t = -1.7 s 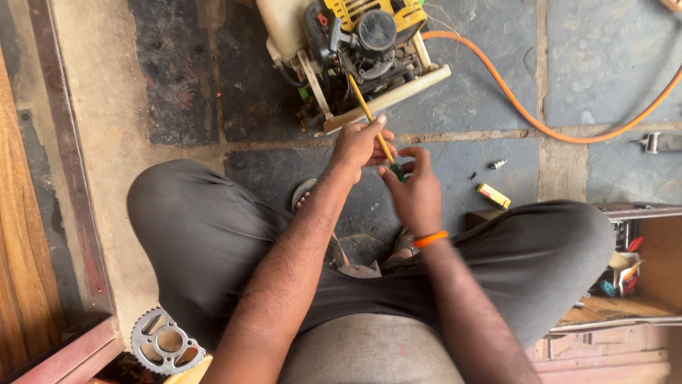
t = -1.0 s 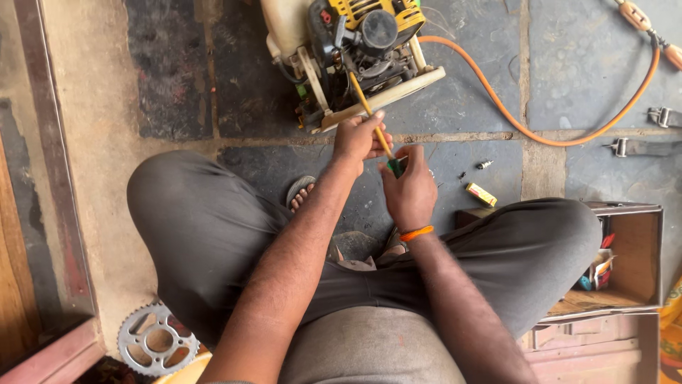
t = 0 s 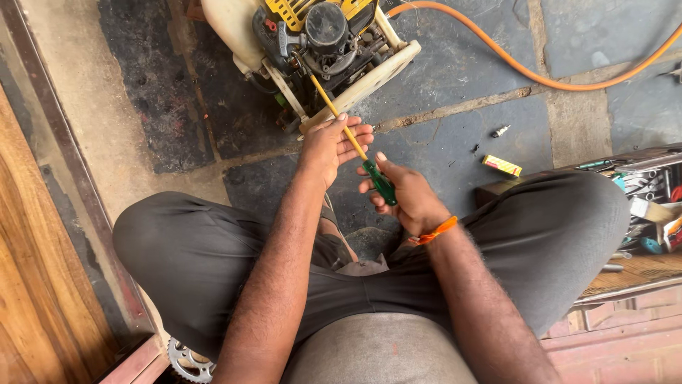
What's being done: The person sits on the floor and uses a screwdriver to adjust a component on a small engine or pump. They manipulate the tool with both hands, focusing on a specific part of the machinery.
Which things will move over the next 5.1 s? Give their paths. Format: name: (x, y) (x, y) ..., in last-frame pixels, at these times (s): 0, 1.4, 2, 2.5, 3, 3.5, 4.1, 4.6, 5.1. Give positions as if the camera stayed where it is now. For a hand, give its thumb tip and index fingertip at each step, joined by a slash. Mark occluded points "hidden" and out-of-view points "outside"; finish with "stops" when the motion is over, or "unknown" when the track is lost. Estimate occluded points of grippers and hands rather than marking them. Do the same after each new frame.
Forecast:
long screwdriver with yellow shaft and green handle: (344, 127) (346, 117) (347, 116) (351, 116) (356, 120) (346, 122) (346, 123) (353, 122) (344, 126)
left hand: (341, 116)/(357, 120) (339, 108)/(360, 115) (341, 105)/(364, 115) (335, 93)/(352, 107) (356, 103)/(370, 106) (346, 109)/(355, 116) (339, 112)/(350, 119) (349, 112)/(362, 115) (341, 113)/(354, 114)
right hand: (377, 158)/(365, 169) (370, 159)/(377, 161) (368, 159)/(378, 159) (382, 159)/(376, 170) (389, 151)/(383, 162) (376, 162)/(378, 162) (370, 161)/(377, 161) (374, 168)/(381, 169) (366, 166)/(360, 174)

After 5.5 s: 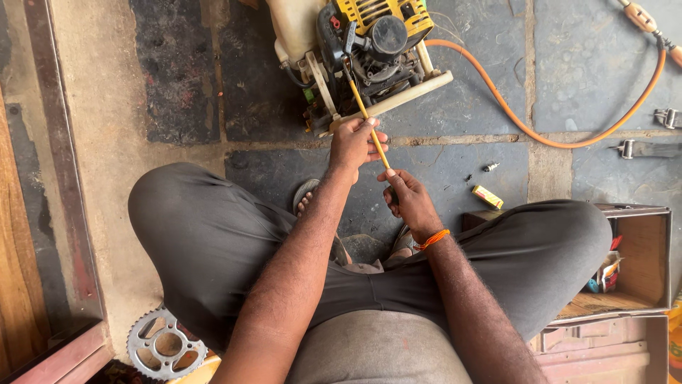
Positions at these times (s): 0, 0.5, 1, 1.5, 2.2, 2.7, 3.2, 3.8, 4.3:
left hand: (371, 122)/(379, 125) (372, 121)/(378, 130) (373, 116)/(385, 128) (328, 28)/(316, 33) (332, 9)/outside (382, 135)/(377, 150) (376, 130)/(388, 135) (374, 130)/(379, 133) (378, 128)/(376, 138)
right hand: (389, 171)/(379, 183) (389, 163)/(372, 176) (393, 169)/(379, 174) (398, 167)/(377, 175) (375, 174)/(383, 168) (391, 168)/(386, 170) (392, 176)/(379, 182) (390, 178)/(378, 180) (373, 179)/(386, 173)

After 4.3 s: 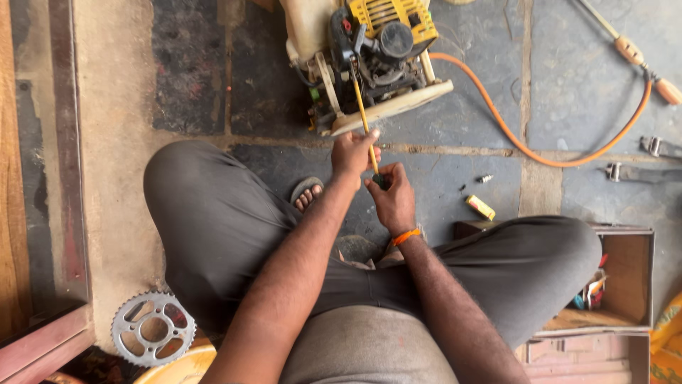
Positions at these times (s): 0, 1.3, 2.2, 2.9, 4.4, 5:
long screwdriver with yellow shaft and green handle: (368, 135) (376, 134) (373, 138) (375, 138) (397, 135) (398, 136)
left hand: (377, 130)/(374, 141) (379, 128)/(379, 140) (375, 125)/(381, 135) (374, 122)/(382, 129) (365, 90)/(334, 70) (352, 67)/(317, 30)
right hand: (369, 179)/(382, 174) (380, 169)/(394, 163) (396, 171)/(380, 177) (388, 174)/(383, 178) (408, 169)/(403, 168) (410, 169)/(407, 168)

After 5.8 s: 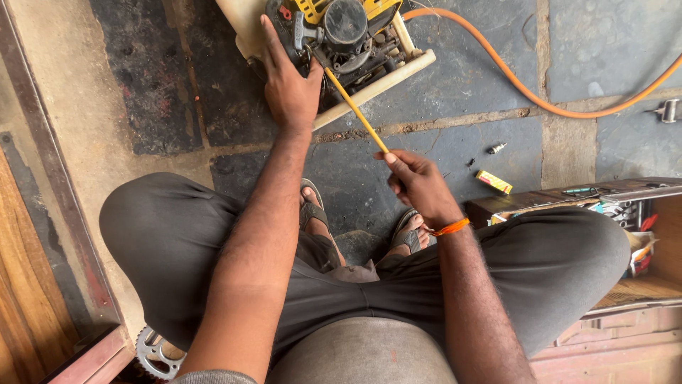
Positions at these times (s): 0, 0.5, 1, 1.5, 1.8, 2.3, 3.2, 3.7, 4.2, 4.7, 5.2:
left hand: (312, 57)/(261, 20) (276, 1)/outside (285, 35)/(269, 26) (377, 120)/(373, 136) (374, 117)/(379, 133) (378, 116)/(380, 131) (374, 108)/(384, 114) (368, 111)/(376, 114) (367, 109)/(379, 112) (365, 110)/(379, 114) (366, 104)/(377, 118)
right hand: (390, 157)/(377, 158) (371, 163)/(372, 148) (381, 167)/(375, 159) (376, 166)/(382, 145) (398, 160)/(384, 167) (387, 166)/(392, 166) (389, 167)/(403, 160) (385, 165)/(384, 169) (393, 159)/(378, 172) (393, 164)/(378, 182) (384, 166)/(393, 167)

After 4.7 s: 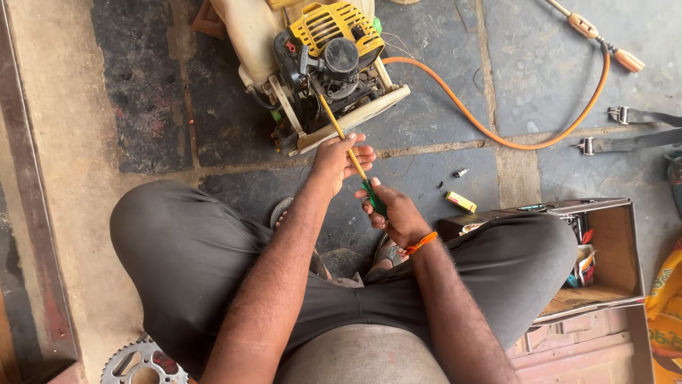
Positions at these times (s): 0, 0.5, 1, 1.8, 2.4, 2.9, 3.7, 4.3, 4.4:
left hand: (352, 134)/(363, 139) (352, 129)/(361, 142) (353, 129)/(363, 139) (346, 127)/(359, 137) (345, 128)/(355, 132) (347, 128)/(353, 134) (345, 126)/(356, 131) (340, 126)/(353, 133) (339, 126)/(353, 133)
right hand: (378, 178)/(364, 196) (370, 180)/(377, 182) (363, 183)/(377, 174) (373, 178)/(366, 188) (368, 181)/(370, 187) (364, 180)/(371, 181) (373, 178)/(366, 190) (357, 188)/(371, 187) (358, 186)/(370, 187)

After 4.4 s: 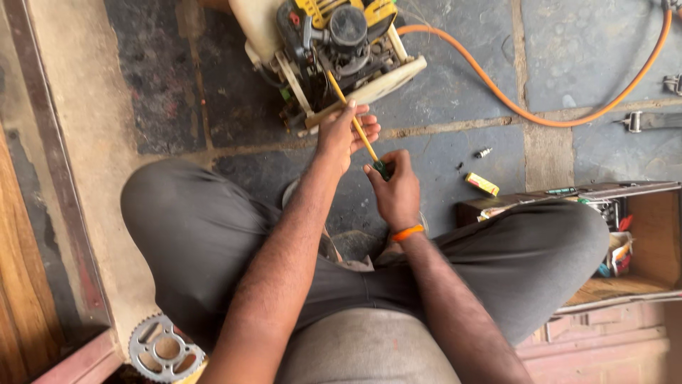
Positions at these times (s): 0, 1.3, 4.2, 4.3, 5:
long screwdriver with yellow shaft and green handle: (355, 122) (356, 117) (456, 147) (456, 137) (436, 130)
left hand: (350, 102)/(366, 110) (350, 98)/(370, 108) (330, 46)/(332, 53) (309, 43)/(313, 50) (307, 55)/(314, 63)
right hand: (369, 167)/(382, 168) (374, 167)/(388, 162) (464, 181)/(471, 164) (479, 180)/(489, 171) (463, 167)/(477, 151)

